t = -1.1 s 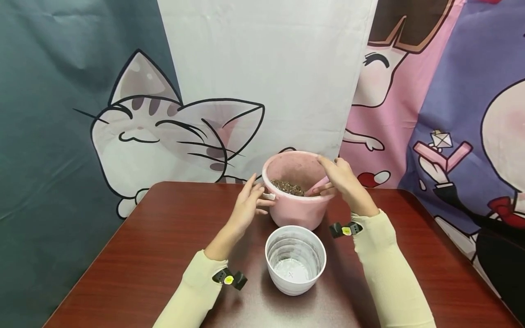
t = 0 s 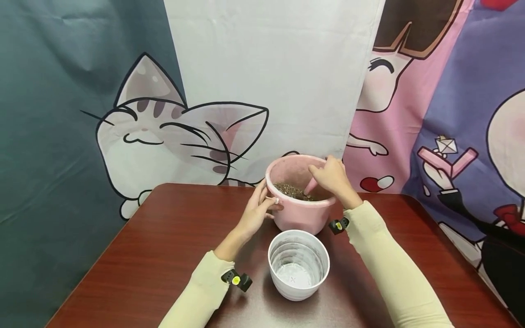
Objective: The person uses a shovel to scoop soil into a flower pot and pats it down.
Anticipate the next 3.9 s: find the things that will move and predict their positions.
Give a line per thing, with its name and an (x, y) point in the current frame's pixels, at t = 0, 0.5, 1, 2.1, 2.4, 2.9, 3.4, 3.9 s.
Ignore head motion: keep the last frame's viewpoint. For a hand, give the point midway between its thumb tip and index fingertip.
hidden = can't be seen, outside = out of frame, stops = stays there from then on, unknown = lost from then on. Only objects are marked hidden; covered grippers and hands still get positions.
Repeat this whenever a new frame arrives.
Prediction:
small purple shovel with pink handle: (309, 188) (303, 182) (306, 183) (317, 178) (320, 177) (325, 177) (334, 178) (342, 195)
left hand: (270, 186) (270, 187) (270, 188) (272, 190) (272, 201) (280, 220) (282, 256) (283, 255)
right hand: (318, 165) (307, 173) (305, 178) (328, 166) (332, 166) (337, 166) (348, 170) (363, 184)

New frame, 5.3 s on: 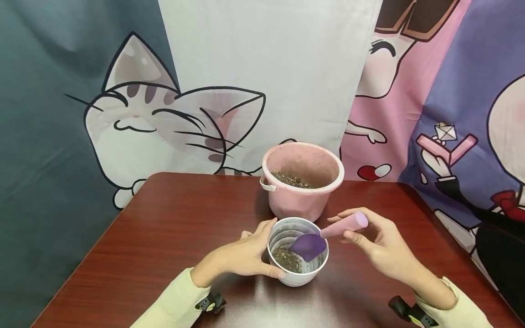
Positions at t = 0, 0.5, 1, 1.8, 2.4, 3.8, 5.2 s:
small purple shovel with pink handle: (325, 233) (343, 201) (337, 155) (306, 159) (306, 160) (301, 170) (331, 165)
left hand: (280, 244) (264, 194) (270, 165) stops
right hand: (340, 227) (369, 185) (358, 143) (317, 141) (312, 148) (313, 153) (348, 154)

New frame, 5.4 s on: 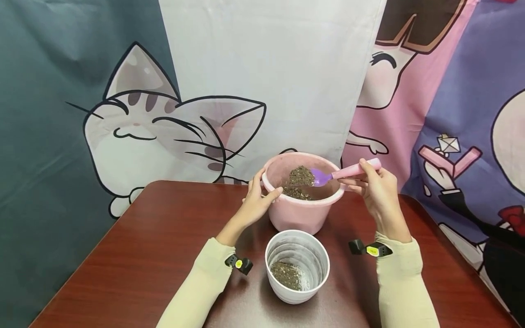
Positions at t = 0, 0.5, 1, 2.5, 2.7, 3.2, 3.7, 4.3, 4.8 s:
small purple shovel with pink handle: (334, 176) (348, 180) (345, 191) (328, 215) (325, 216) (330, 217) (335, 184) (322, 167) (309, 176)
left hand: (272, 178) (266, 181) (281, 234) (282, 255) (282, 255) (280, 252) (267, 193) (267, 178) (269, 176)
right hand: (352, 164) (368, 164) (366, 173) (339, 194) (335, 199) (340, 195) (360, 169) (337, 158) (317, 163)

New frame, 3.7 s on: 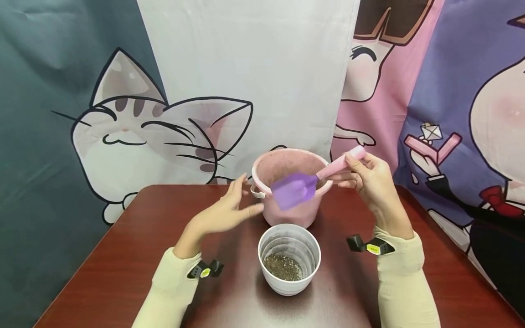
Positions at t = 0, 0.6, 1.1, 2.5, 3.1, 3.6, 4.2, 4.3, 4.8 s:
small purple shovel with pink handle: (318, 176) (308, 161) (296, 171) (289, 177) (289, 174) (296, 170) (305, 166) (307, 167) (310, 167)
left hand: (254, 189) (256, 175) stops
right hand: (342, 160) (322, 152) (304, 157) (293, 165) (300, 159) (309, 155) (321, 155) (320, 156) (326, 155)

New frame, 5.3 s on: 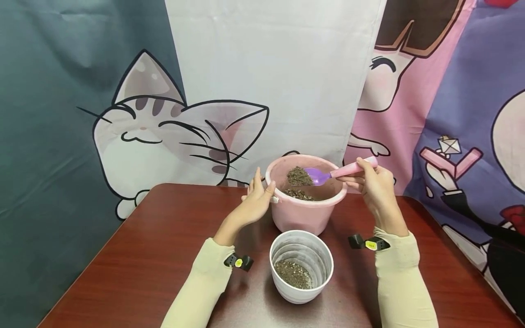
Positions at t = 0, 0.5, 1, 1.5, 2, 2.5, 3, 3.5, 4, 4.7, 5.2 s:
small purple shovel with pink handle: (332, 175) (337, 178) (335, 194) (336, 204) (335, 210) (333, 212) (328, 213) (330, 209) (342, 172) (325, 169) (312, 171)
left hand: (266, 173) (272, 202) (276, 240) (281, 249) (280, 264) (283, 260) (284, 260) (283, 259) (279, 214) (272, 177) (274, 179)
right hand: (349, 162) (354, 164) (351, 176) (351, 181) (349, 184) (344, 186) (337, 196) (341, 189) (366, 160) (338, 159) (318, 159)

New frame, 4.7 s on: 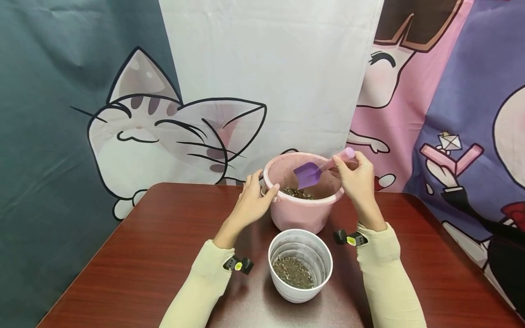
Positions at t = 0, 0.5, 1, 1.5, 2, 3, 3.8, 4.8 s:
small purple shovel with pink handle: (323, 168) (310, 169) (304, 179) (301, 184) (299, 184) (311, 174) (324, 174) (332, 194)
left hand: (269, 176) (272, 178) (271, 179) (271, 179) (271, 179) (271, 179) (270, 178) (272, 232)
right hand: (336, 157) (317, 158) (307, 169) (302, 168) (304, 170) (326, 160) (342, 162) (348, 175)

